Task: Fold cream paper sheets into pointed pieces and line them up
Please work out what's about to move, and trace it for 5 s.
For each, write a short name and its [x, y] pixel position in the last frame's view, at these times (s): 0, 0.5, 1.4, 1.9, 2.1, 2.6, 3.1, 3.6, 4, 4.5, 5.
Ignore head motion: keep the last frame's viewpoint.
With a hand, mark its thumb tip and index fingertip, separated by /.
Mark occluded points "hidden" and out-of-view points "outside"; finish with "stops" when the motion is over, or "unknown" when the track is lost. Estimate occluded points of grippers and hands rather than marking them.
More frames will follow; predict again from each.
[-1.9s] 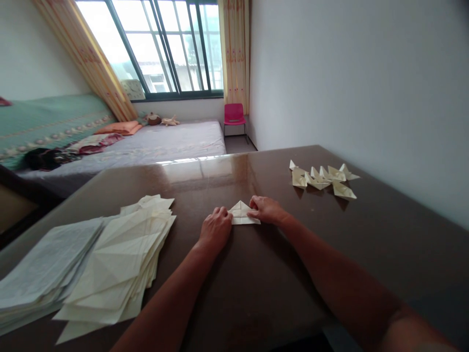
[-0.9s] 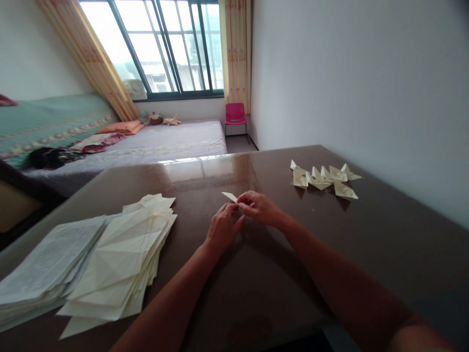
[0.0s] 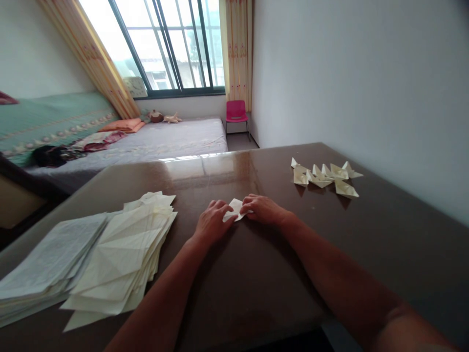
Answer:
folded cream paper: [234, 209] [236, 207] [239, 207] [238, 206] [240, 206] [239, 206] [243, 212] stops
left hand: [234, 217]/[232, 212] [228, 213]/[229, 215] [229, 212]/[236, 203] [236, 219]/[244, 211] [235, 219]/[243, 211] [229, 218]/[231, 218] [241, 213]/[246, 206] [242, 217]/[244, 216] [241, 217]/[243, 217] [241, 216]/[243, 215] [241, 214]/[247, 207]
right hand: [248, 215]/[242, 216] [251, 207]/[247, 209] [251, 204]/[251, 204] [247, 213]/[243, 210] [254, 222]/[247, 209] [252, 204]/[252, 202] [249, 212]/[247, 210] [251, 209]/[251, 208] [252, 211]/[249, 211] [250, 208]/[249, 207] [249, 210]/[249, 208]

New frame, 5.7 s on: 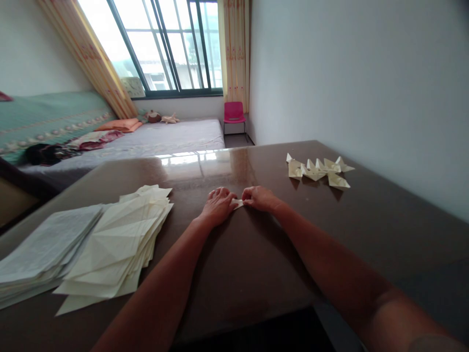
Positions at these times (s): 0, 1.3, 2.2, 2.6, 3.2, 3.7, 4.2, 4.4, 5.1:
folded cream paper: [239, 203] [236, 201] [230, 203] [230, 204] [228, 204] [228, 206] [229, 206] [228, 203] [233, 201]
left hand: [236, 205]/[236, 198] [233, 202]/[233, 191] [213, 203]/[213, 204] [224, 208]/[220, 207] [225, 204]/[222, 207] [225, 202]/[227, 207] [228, 206]/[227, 201] [226, 206]/[225, 202] [222, 206]/[224, 205]
right hand: [245, 203]/[244, 202] [245, 203]/[243, 204] [241, 204]/[238, 205] [239, 204]/[234, 201] [231, 202]/[231, 199] [230, 205]/[226, 203] [231, 204]/[229, 205] [231, 203]/[227, 198] [238, 197]/[233, 194]

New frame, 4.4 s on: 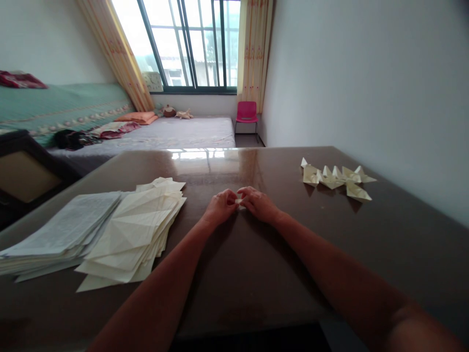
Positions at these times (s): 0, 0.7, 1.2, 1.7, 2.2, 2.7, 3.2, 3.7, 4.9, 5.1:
left hand: [237, 205]/[237, 201] [234, 205]/[235, 204] [235, 207]/[234, 212] [233, 208]/[234, 211] [236, 204]/[238, 203] [236, 195]/[236, 188] [236, 198]/[236, 192] [232, 209]/[237, 208] [241, 216]/[243, 214] [240, 214]/[242, 215]
right hand: [243, 202]/[239, 197] [250, 197]/[246, 193] [250, 205]/[248, 204] [246, 207]/[249, 206] [246, 202]/[246, 203] [246, 196]/[245, 196] [245, 198]/[246, 192] [256, 207]/[250, 208] [254, 213]/[246, 206] [252, 215]/[248, 209]

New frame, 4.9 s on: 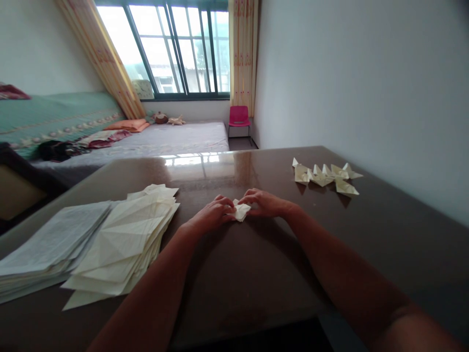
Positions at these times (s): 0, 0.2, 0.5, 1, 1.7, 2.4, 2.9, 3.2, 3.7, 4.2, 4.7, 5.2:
folded cream paper: [240, 210] [239, 210] [239, 210] [238, 211] [239, 210] [238, 211] [240, 213] [242, 216] [234, 194] [240, 203] stops
left hand: [236, 219]/[238, 217] [235, 216]/[237, 218] [231, 211]/[232, 213] [231, 205]/[230, 204] [234, 216]/[236, 213] [229, 216]/[230, 217] [234, 212]/[234, 205] [235, 211]/[240, 200] [233, 202]/[230, 195] [233, 208]/[237, 211] [233, 203]/[236, 198] [237, 213]/[243, 211]
right hand: [248, 215]/[240, 208] [247, 217]/[242, 211] [245, 206]/[244, 209] [242, 204]/[245, 203] [243, 208]/[242, 210] [245, 209]/[247, 210] [243, 211]/[248, 207] [243, 210]/[246, 208] [239, 200]/[241, 197] [250, 209]/[246, 211] [247, 203]/[244, 198] [248, 211]/[242, 209]

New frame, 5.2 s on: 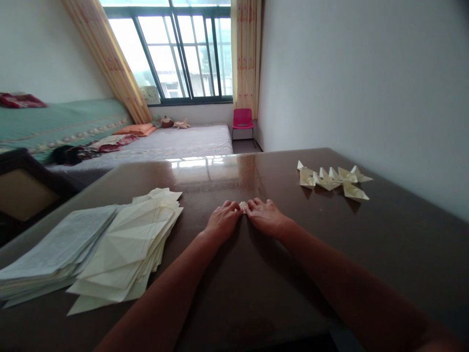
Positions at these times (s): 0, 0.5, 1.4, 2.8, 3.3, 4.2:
left hand: [241, 218]/[246, 216] [235, 214]/[235, 210] [239, 204]/[238, 203] [243, 209]/[242, 212] [236, 209]/[235, 207] [241, 218]/[238, 215]
right hand: [252, 217]/[246, 214] [259, 201]/[258, 203] [243, 205]/[245, 204] [244, 207]/[241, 205] [245, 209]/[240, 205] [243, 220]/[247, 213]

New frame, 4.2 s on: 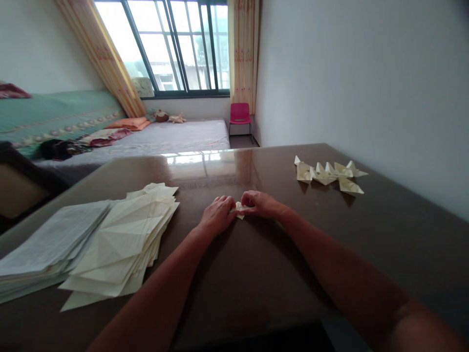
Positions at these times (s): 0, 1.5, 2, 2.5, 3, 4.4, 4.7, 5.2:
folded cream paper: [240, 209] [240, 204] [241, 206] [239, 207] [237, 197] [238, 205] stops
left hand: [238, 212]/[236, 209] [238, 222]/[250, 214] [241, 220]/[245, 220] [238, 206]/[237, 206] [234, 199]/[234, 199] [235, 208]/[233, 208] stops
right hand: [240, 214]/[244, 206] [247, 211]/[242, 209] [243, 205]/[242, 202] [241, 206]/[239, 200] [239, 199]/[240, 193] [244, 205]/[240, 202] stops

